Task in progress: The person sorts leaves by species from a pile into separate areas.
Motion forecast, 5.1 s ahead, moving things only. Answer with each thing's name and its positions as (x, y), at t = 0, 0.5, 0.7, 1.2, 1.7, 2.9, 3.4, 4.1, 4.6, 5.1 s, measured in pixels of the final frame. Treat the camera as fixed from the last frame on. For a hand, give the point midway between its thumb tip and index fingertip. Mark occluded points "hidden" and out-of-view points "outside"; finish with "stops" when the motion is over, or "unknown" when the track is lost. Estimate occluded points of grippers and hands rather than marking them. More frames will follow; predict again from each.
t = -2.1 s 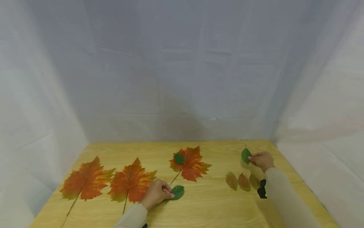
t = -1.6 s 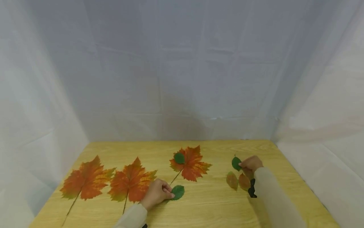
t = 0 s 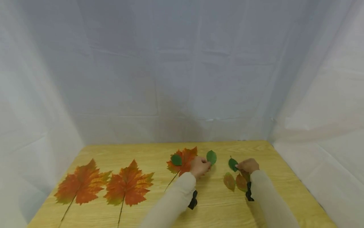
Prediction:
round green leaf: (212, 158) (215, 167) (215, 167) (214, 168) (214, 167) (221, 163) (224, 164) stops
left hand: (204, 165) (210, 171) (209, 171) (207, 172) (213, 180) (216, 171) (217, 173) (208, 164) (175, 169) (168, 181)

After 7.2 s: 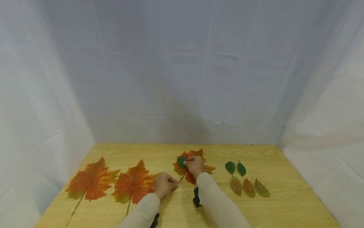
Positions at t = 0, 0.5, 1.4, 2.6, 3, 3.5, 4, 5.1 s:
oval green leaf: (182, 162) (181, 163) (240, 153) (252, 169) stops
large red-orange maple leaf: (193, 167) (193, 167) (193, 167) (193, 166) (194, 168) (195, 174) (186, 183) (183, 186)
left hand: (174, 182) (174, 182) (174, 182) (174, 182) (171, 183) (178, 188) (181, 206) (179, 215)
right hand: (180, 159) (180, 161) (238, 153) (249, 172) stops

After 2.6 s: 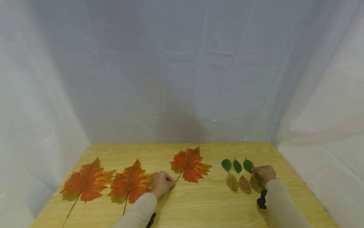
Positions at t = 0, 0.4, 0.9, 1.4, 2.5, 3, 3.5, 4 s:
large red-orange maple leaf: (190, 165) (191, 167) (192, 172) (183, 181) (180, 184) stops
left hand: (171, 181) (168, 182) (175, 187) (178, 205) (176, 213) stops

